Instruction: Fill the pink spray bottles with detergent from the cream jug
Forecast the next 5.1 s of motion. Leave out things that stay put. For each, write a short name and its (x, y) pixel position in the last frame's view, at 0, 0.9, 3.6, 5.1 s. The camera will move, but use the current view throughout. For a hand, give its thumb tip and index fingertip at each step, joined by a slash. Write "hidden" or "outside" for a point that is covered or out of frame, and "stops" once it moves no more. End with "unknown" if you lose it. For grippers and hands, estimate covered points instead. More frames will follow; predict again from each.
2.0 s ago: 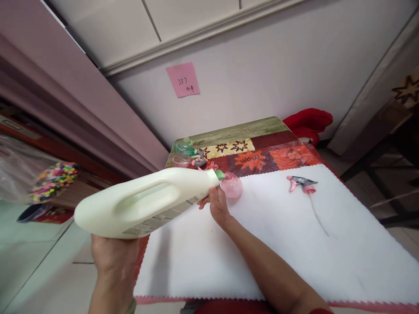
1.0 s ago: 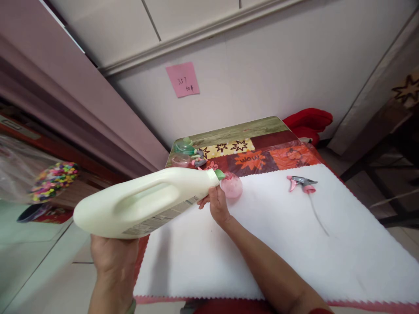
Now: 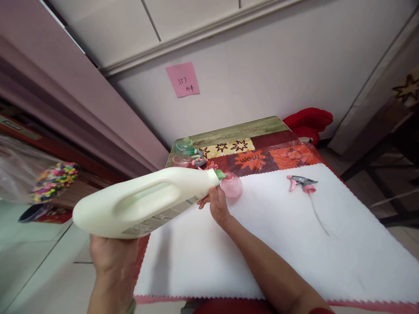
cream detergent jug: (148, 204) (148, 204) (136, 208) (151, 203)
grey and pink spray head with tube: (303, 182) (303, 182) (303, 182) (296, 166)
right hand: (210, 186)/(204, 186) (210, 186)/(204, 186) (129, 219)/(144, 186) (292, 170)/(298, 176)

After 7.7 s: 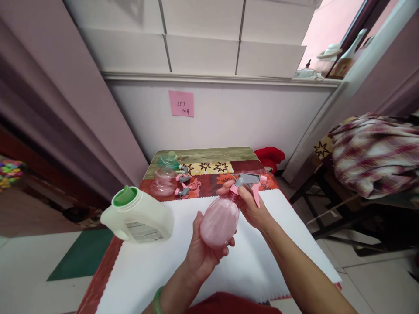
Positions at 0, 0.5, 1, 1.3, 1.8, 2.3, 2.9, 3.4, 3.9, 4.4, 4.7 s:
pink translucent bottle: (219, 222) (218, 219) (216, 216) (213, 212) (211, 211) (214, 209) (210, 206) (209, 209) (215, 213) (208, 222) (206, 218)
grey and pink spray head with tube: (247, 181) (249, 176) (243, 175) (240, 174) (240, 175) (241, 175) (244, 176) (242, 176) (238, 177) (224, 189) (223, 184)
right hand: (239, 187)/(228, 185) (240, 184)/(228, 186) (232, 182)/(224, 183) (229, 180)/(223, 180) (234, 180)/(226, 180) (233, 181)/(225, 180) (237, 180)/(227, 180) (232, 181)/(224, 181) (236, 183)/(224, 185) (220, 199)/(209, 198) (217, 196)/(209, 197)

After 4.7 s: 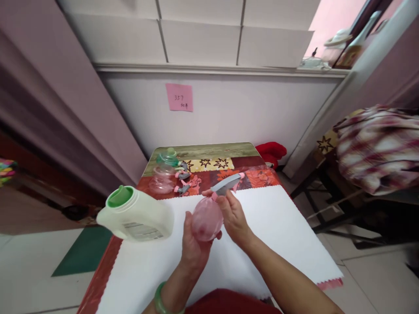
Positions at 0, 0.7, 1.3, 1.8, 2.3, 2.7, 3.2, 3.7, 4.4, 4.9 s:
pink translucent bottle: (208, 219) (256, 178) (260, 165) stops
grey and pink spray head with tube: (226, 184) (268, 157) (270, 151) stops
pink translucent bottle: (161, 185) (161, 185) (161, 185) (161, 185) (161, 185) (161, 185) (161, 185) (161, 185) (161, 185) (168, 193)
left hand: (190, 211)/(206, 205) (213, 211)/(206, 205) (209, 210)/(205, 205) (210, 211)/(206, 205) (211, 211)/(207, 206) (211, 212)/(208, 208) (210, 211)/(207, 208) (209, 213)/(207, 209) (209, 219)/(209, 212) (210, 220)/(209, 217)
right hand: (218, 196)/(210, 197) (254, 165)/(260, 169) (260, 154)/(264, 157) (259, 178)/(265, 170) (257, 208)/(257, 193) (278, 192)/(267, 191) (284, 185)/(274, 189) (270, 211)/(273, 198) (185, 193)/(184, 188) (183, 195)/(185, 194)

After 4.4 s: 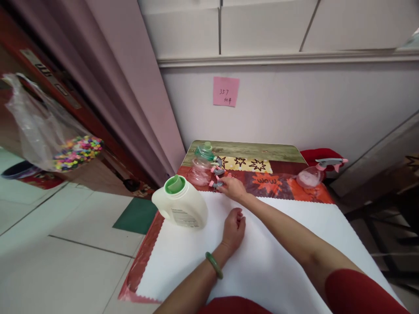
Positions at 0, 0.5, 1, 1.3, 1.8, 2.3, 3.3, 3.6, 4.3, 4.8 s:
pink translucent bottle: (199, 179) (205, 184) (267, 225) (269, 234) (276, 236) (276, 246) (259, 221) (260, 224) (246, 235) (239, 212)
grey and pink spray head with tube: (218, 185) (222, 188) (300, 226) (295, 222) (315, 215) (310, 213) (298, 193) (292, 187) (349, 169) (324, 209)
left hand: (243, 219)/(243, 212) (244, 221)/(243, 217) (239, 211)/(241, 202) (262, 237)/(254, 216) (280, 264)/(252, 216) (270, 259)/(269, 248) (262, 236)/(248, 211) (262, 241)/(252, 211) (230, 225)/(255, 238) (246, 227)/(237, 205)
right hand: (220, 187)/(219, 182) (220, 189)/(221, 188) (295, 226)/(294, 228) (287, 226)/(282, 225) (300, 209)/(289, 210) (301, 201)/(301, 227) (288, 184)/(283, 205) (282, 181)/(283, 207) (354, 153)/(339, 178) (323, 214)/(325, 215)

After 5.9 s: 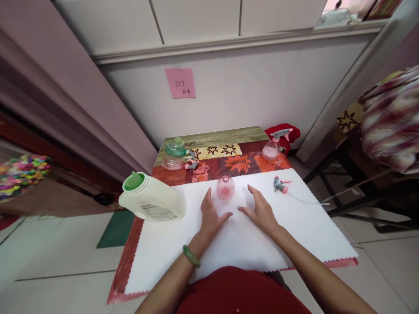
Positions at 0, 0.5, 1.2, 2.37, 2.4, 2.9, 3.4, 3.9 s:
cream detergent jug: (154, 199) (154, 199) (152, 204) (168, 197) (166, 198) (164, 209) (162, 207) (162, 203)
left hand: (230, 213)/(210, 190) (179, 239)/(151, 229) (158, 250)/(148, 243) (133, 217)/(144, 199) (128, 220)/(140, 200) (132, 240)/(139, 212) (138, 236)/(140, 207) (138, 232)/(137, 204)
right hand: (241, 206)/(248, 187) (181, 233)/(189, 198) (139, 214)/(152, 187) (194, 207)/(192, 188) (194, 206)/(192, 188) (198, 201)/(193, 198) (203, 197)/(200, 193) (208, 193)/(202, 192)

